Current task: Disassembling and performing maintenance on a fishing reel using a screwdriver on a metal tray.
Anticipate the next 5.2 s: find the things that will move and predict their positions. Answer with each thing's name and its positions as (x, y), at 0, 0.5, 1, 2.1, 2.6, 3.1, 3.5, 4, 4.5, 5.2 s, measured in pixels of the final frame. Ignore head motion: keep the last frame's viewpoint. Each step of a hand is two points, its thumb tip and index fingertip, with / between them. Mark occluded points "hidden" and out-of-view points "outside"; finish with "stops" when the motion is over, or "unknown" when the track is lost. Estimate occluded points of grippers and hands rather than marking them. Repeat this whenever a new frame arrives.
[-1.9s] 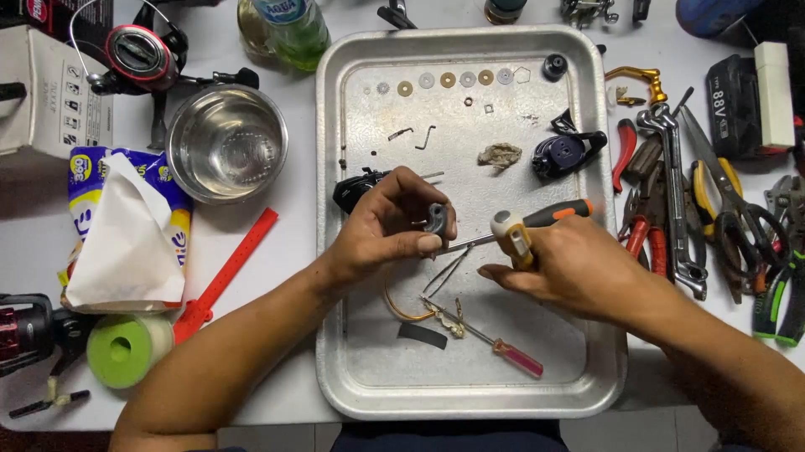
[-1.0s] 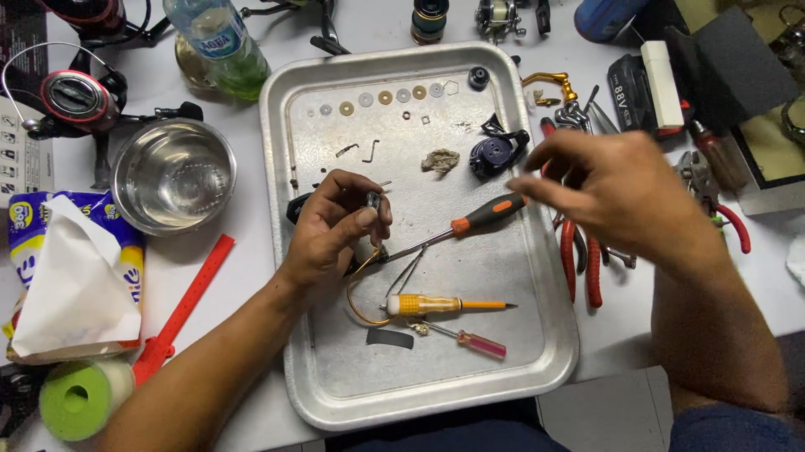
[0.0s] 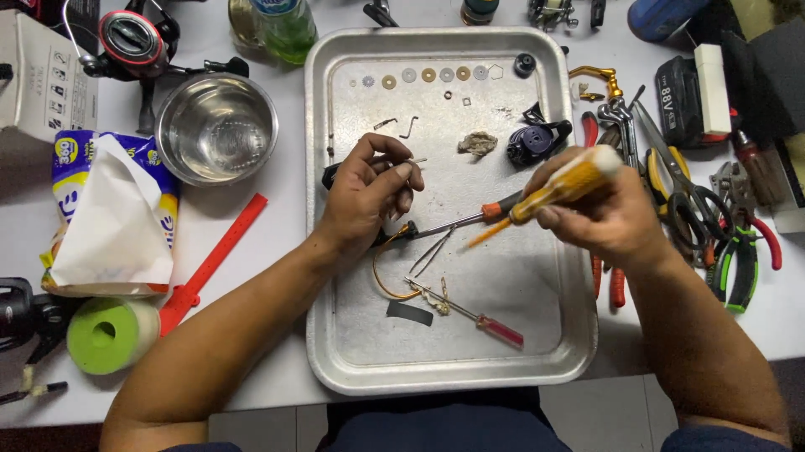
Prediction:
yellow screwdriver: (543, 198) (522, 183) (522, 194) (532, 196) (474, 202) (471, 202) (480, 197) (481, 205) (481, 207) hidden
left hand: (406, 168)/(405, 153) (439, 200)/(448, 200) (450, 221)/(441, 229) (413, 170)/(415, 176) (418, 176)/(433, 174) (453, 202)/(470, 184) (426, 176)/(430, 168) (441, 195)/(441, 198) (447, 201)/(442, 203) (485, 243)/(485, 235)
right hand: (535, 215)/(528, 186) (538, 196)/(528, 166) (536, 207)/(525, 185) (525, 228)/(509, 186) (498, 232)/(493, 199) (495, 227)/(487, 203) (506, 222)/(502, 200) (498, 228)/(491, 212) (499, 228)/(485, 208) (466, 254)/(453, 253)

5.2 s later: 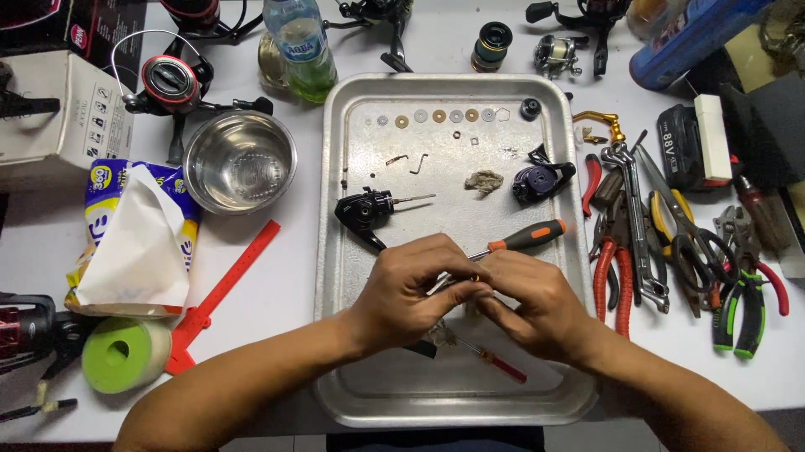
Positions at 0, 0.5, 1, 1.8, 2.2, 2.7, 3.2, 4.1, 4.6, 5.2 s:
yellow screwdriver: hidden hidden (502, 272) (485, 250) (513, 250) (520, 241) (499, 265) (492, 256) (490, 264) (487, 254)
small dark reel part: hidden hidden hidden (440, 266) (457, 254) (457, 251) (456, 253) (453, 255) (453, 248) (446, 242)
left hand: (488, 283)/(488, 275) (495, 302)/(483, 307) (453, 237)/(473, 216) (394, 214)/(456, 192) (455, 258)/(474, 239) (446, 264)/(465, 245) (451, 260)/(464, 240) (448, 266)/(459, 247) (452, 260)/(456, 236) (448, 255)/(452, 231)
right hand: (470, 292)/(457, 289) (476, 303)/(455, 297) (496, 271)/(475, 282) (453, 274)/(454, 264) (473, 264)/(475, 263) (507, 256)/(487, 239) (508, 284)/(491, 257) (502, 264)/(496, 248) (498, 281)/(485, 257) (496, 267)/(487, 243)

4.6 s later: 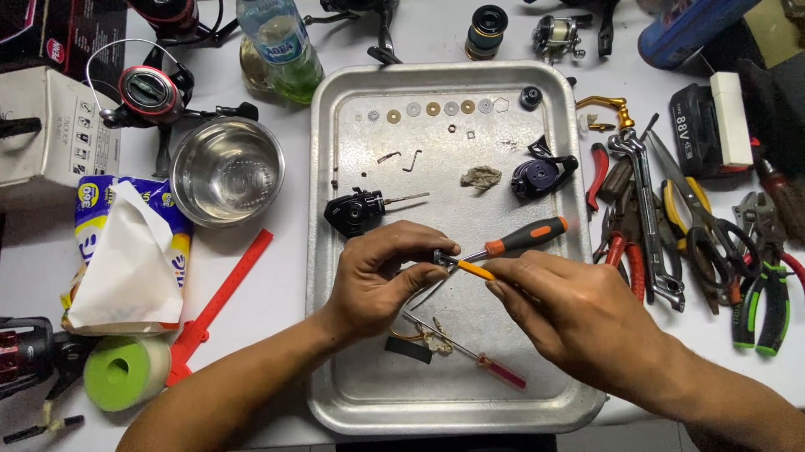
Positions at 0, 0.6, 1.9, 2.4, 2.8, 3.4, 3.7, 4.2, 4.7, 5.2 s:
yellow screwdriver: (485, 274) (482, 263) (481, 278) (478, 275) (473, 263) (473, 255) (467, 257) (470, 265) stops
left hand: (444, 272)/(447, 247) (439, 267)/(443, 242) (442, 270)/(450, 240) (442, 266)/(447, 240) (432, 258)/(443, 237) (428, 261)/(444, 244) stops
right hand: (494, 293)/(480, 267) (492, 277)/(482, 252) (491, 293)/(461, 277) (483, 290)/(466, 275) (476, 279)/(467, 260) (491, 252)/(467, 243) (482, 269)/(465, 249) (483, 279)/(461, 254) stops

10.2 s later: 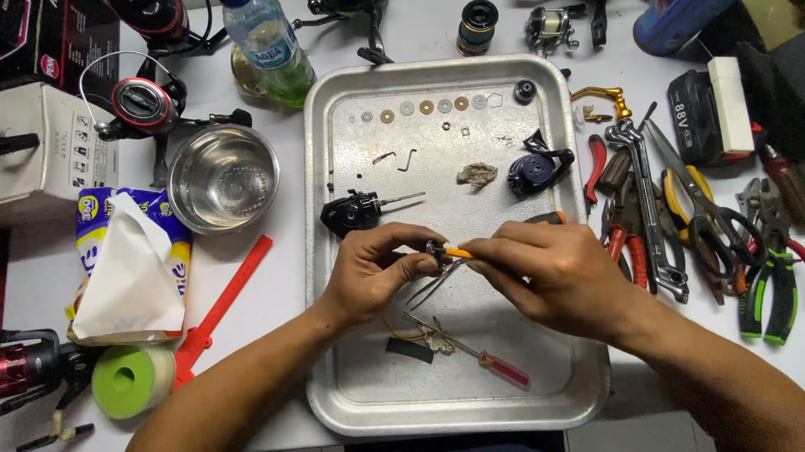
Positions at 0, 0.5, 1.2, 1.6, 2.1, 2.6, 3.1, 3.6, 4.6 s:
yellow screwdriver: (465, 254) (490, 221) (484, 184) (477, 235) (483, 251) (494, 239) (483, 253) (474, 257) (474, 276)
small dark reel part: (435, 250) (408, 218) (413, 220) (410, 225) (415, 242) (406, 228) (410, 235) (421, 253) (445, 272)
crumpled dirty tissue: (477, 175) (477, 175) (452, 203) (432, 224) (436, 247) (427, 235) (433, 249) (447, 256) (466, 251)
left hand: (433, 264)/(440, 241) (401, 220)/(418, 204) (411, 217)/(423, 205) (405, 216)/(423, 209) (411, 248)/(428, 234) (400, 227)/(414, 216) (403, 237)/(420, 224) (415, 257)/(439, 242) (439, 278)/(455, 258)
right hand: (473, 265)/(465, 248) (490, 237)/(481, 218) (470, 208)/(469, 198) (482, 240)/(478, 221) (478, 265)/(485, 254) (492, 248)/(496, 237) (489, 266)/(478, 249) (476, 267)/(471, 249) (482, 285)/(463, 277)

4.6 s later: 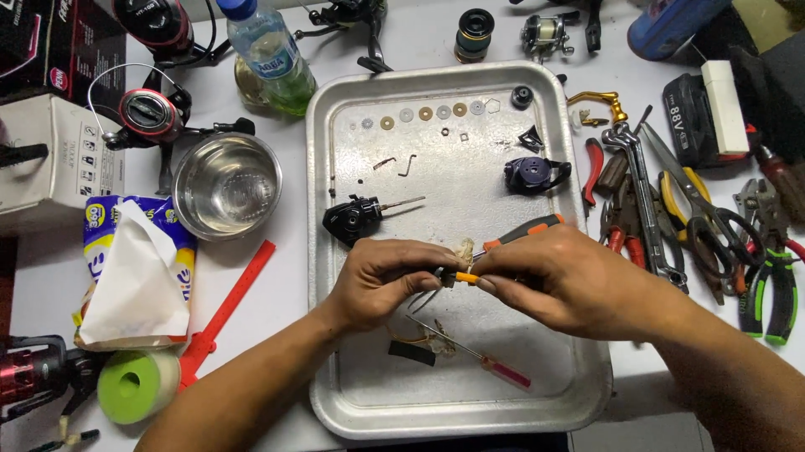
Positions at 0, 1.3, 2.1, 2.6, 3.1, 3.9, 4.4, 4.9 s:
yellow screwdriver: (473, 279) (450, 253) (452, 258) (449, 254) (446, 249) (476, 266) (446, 245) (457, 259)
small dark reel part: (444, 275) (428, 251) (437, 257) (434, 250) (431, 249) (437, 253) (427, 243) (433, 251)
crumpled dirty tissue: (464, 254) (440, 271) (446, 260) (445, 253) (441, 265) (448, 238) (438, 267) (440, 231)
left hand: (439, 281)/(454, 261) (416, 255)/(434, 240) (428, 262)/(439, 245) (429, 258)/(437, 238) (426, 257)/(437, 241) (437, 264)/(443, 242) (423, 251)/(434, 239) (435, 263)/(439, 241)
right hand: (481, 287)/(462, 279) (476, 268)/(452, 249) (482, 269)/(455, 255) (483, 257)/(447, 242) (475, 254)/(449, 244) (472, 275)/(456, 251) (464, 247)/(453, 239) (468, 278)/(459, 259)

